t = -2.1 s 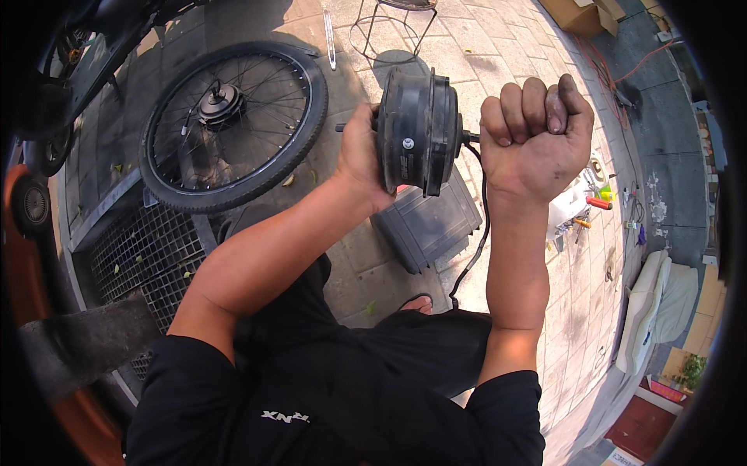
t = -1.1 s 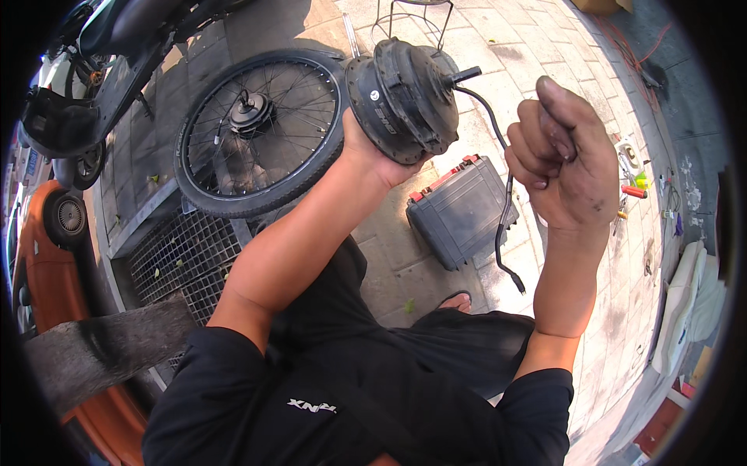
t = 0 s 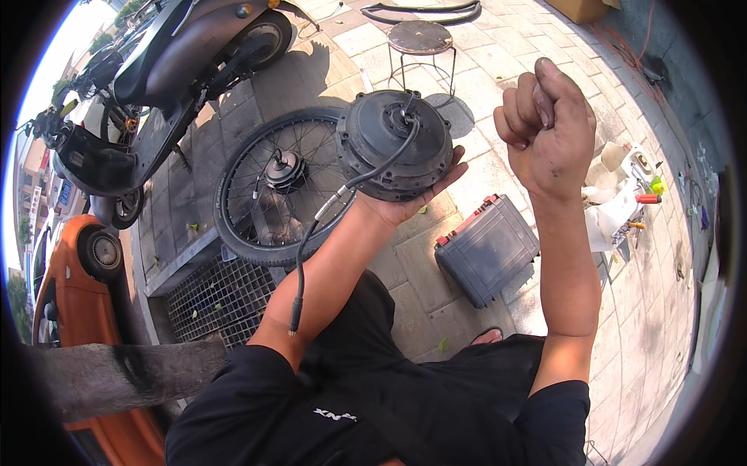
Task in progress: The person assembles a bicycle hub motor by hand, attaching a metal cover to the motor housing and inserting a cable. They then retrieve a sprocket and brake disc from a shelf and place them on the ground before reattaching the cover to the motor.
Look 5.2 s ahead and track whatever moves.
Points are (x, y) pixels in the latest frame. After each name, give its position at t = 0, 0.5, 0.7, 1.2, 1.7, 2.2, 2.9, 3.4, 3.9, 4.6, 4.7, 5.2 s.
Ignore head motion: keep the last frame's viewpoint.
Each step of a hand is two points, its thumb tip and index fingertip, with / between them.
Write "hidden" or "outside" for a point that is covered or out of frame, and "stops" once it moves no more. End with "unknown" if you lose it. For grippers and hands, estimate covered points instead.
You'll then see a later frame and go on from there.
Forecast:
black hub motor with cable: (393, 143) (406, 157) (403, 162) (428, 166) (456, 199) (492, 253) (493, 250) (495, 247) (495, 247) (495, 247) (495, 247) hidden
left hand: (394, 125)/(430, 121) (415, 132)/(446, 128) (418, 137)/(446, 128) (406, 142)/(446, 139) (440, 179)/(473, 189) (477, 234)/(489, 260) (473, 196)/(460, 189) (462, 198)/(449, 173) (344, 212)/(334, 196) (181, 218)/(184, 234) (187, 236)/(190, 254) outside
right hand: (551, 62)/(553, 119) (460, 181)/(460, 115) (455, 188)/(461, 113) (489, 128)/(472, 143) (492, 202)/(495, 217) (511, 264)/(519, 277) (509, 252)/(519, 266) (526, 219)/(528, 232) (531, 428)/(524, 438) (642, 314)/(634, 321) (650, 302)/(642, 312) (678, 242)/(675, 256)

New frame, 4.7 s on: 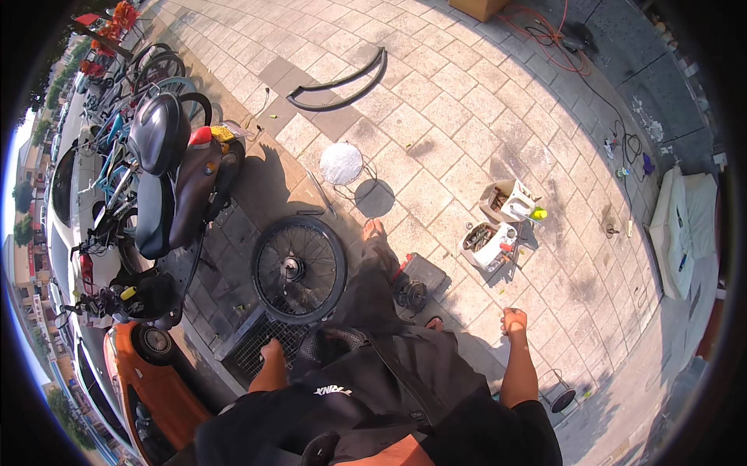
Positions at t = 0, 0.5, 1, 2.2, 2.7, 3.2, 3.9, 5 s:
left hand: (283, 334)/(285, 339) (291, 170)/(293, 171) (299, 191)/(298, 198) (317, 5)/(315, 13) outside outside outside outside
right hand: (511, 310)/(509, 313) (510, 292)/(507, 299) (507, 152)/(512, 156) unknown

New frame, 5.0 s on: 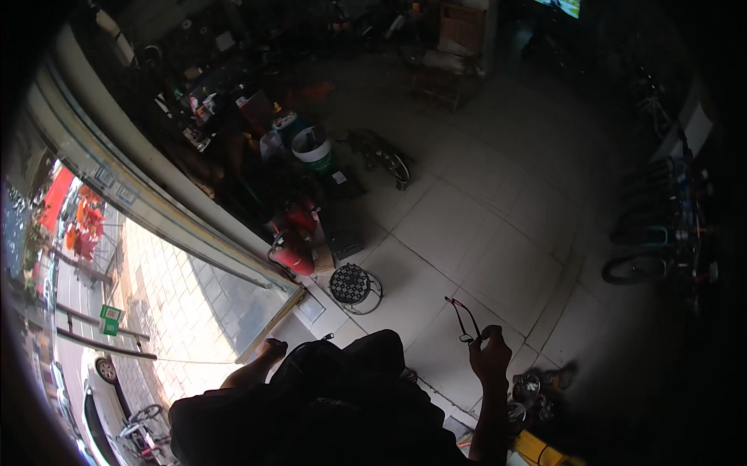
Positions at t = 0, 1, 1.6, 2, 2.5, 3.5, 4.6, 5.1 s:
black-framed eyeglasses: (469, 329) (496, 125) (428, 54) (389, 45) (319, 43) (247, 68) hidden hidden
left hand: (280, 347)/(278, 353) (365, 204)/(363, 207) (358, 133)/(359, 142) (338, 110)/(335, 116) (352, 124)/(359, 128) (287, 86)/(292, 89) (339, 71)/(345, 73) (379, 71)/(383, 73)
right hand: (473, 338)/(482, 330) (502, 131)/(502, 125) (437, 54)/(437, 50) (394, 44)/(393, 43) (324, 43)/(322, 41) (250, 68)/(248, 69) (272, 72)/(272, 74) (292, 86)/(290, 89)

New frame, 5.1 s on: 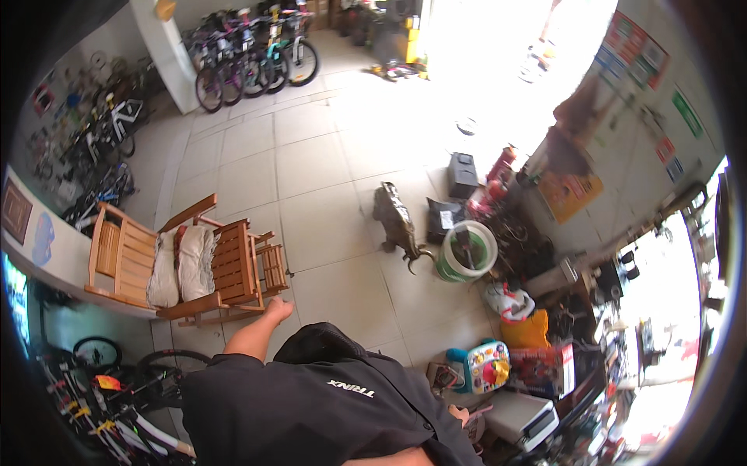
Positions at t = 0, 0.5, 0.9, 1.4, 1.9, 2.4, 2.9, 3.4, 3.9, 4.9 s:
left hand: (294, 302)/(288, 306) (389, 179)/(396, 167) (258, 196)/(251, 196) (309, 51)/(306, 49) (263, 85)/(258, 91) (286, 52)/(284, 55) (314, 40)/(312, 43) (327, 17)/(326, 19) (322, 10)/(321, 12) (324, 4)/(324, 4)
right hand: (451, 406)/(454, 409) (447, 254)/(451, 257) (333, 124)/(338, 123) (349, 97)/(355, 100) (323, 43)/(326, 43) (372, 75)/(375, 78) (373, 57)/(374, 59) (377, 50)/(379, 50) (365, 39)/(366, 40) (359, 0)/(360, 2)

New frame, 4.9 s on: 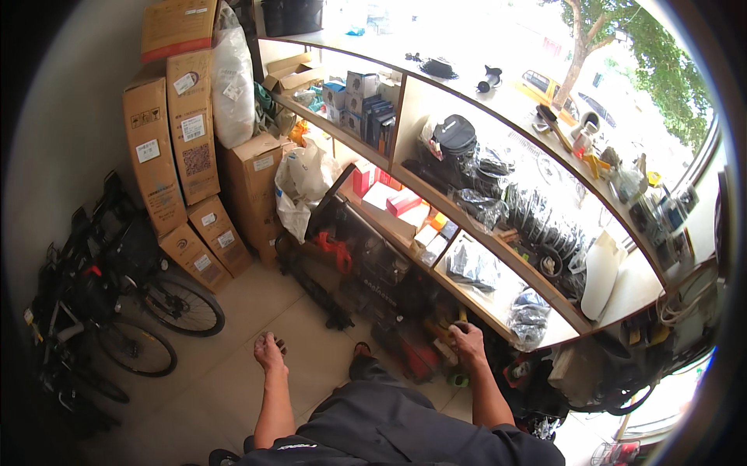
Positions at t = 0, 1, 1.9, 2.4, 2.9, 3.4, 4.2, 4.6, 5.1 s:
silver brake disc: (437, 62) (453, 62) (355, 133) (365, 131) (356, 137) (353, 123) (371, 101) (370, 100) (356, 89)
black sprocket cassette: (439, 70) (439, 70) (433, 65) (440, 78) (357, 101) (343, 127) (375, 103) (373, 101) (351, 89)
left hand: (268, 334)/(270, 336) (285, 208)/(287, 207) (342, 128)/(359, 127) (360, 133)/(374, 130) (343, 116)/(374, 119) (337, 122)/(362, 120) (361, 102)/(384, 101) (365, 102)/(386, 97) (344, 87)/(367, 88)
right hand: (452, 326)/(452, 326) (467, 66)/(471, 67) (435, 72)/(446, 66) (440, 74)/(455, 80) (366, 115)/(376, 105) (389, 66)/(400, 66) (405, 57)/(416, 60) (411, 60)/(417, 63) (421, 69)/(429, 70)

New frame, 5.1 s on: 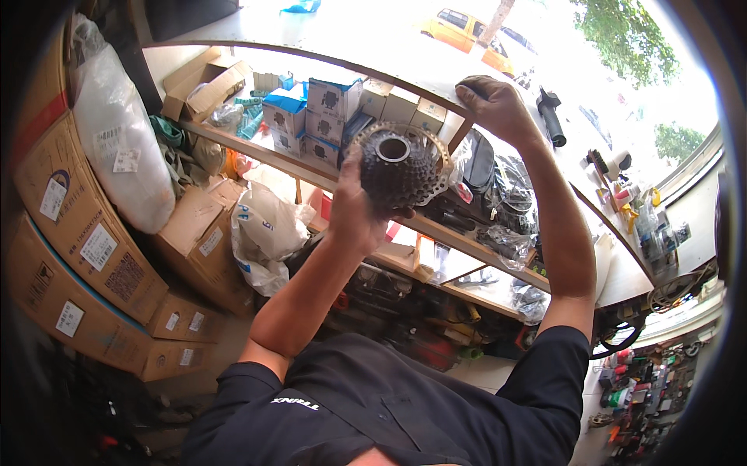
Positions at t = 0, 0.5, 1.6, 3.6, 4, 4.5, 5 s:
silver brake disc: (402, 164) (377, 72) (386, 69) (386, 69) (386, 69) (394, 62) (473, 241)
black sprocket cassette: (394, 167) (373, 57) (386, 57) (386, 57) (386, 57) (396, 57) (491, 259)
bunch of nuts, bolts and washers: hidden hidden hidden (474, 151) (438, 194) (319, 285) (315, 340)
left hand: (352, 141)/(390, 136) (337, 40)/(356, 47) (464, 109)/(480, 98) (463, 125)/(482, 119) (427, 166)/(450, 163) (325, 254)/(345, 258) (322, 313)/(339, 319)
right hand: (460, 90)/(462, 86) (461, 91)/(460, 86) (474, 114)/(471, 106) (530, 97)/(502, 102) (396, 96)/(405, 33) (400, 71)/(413, 38) (510, 266)/(492, 257)

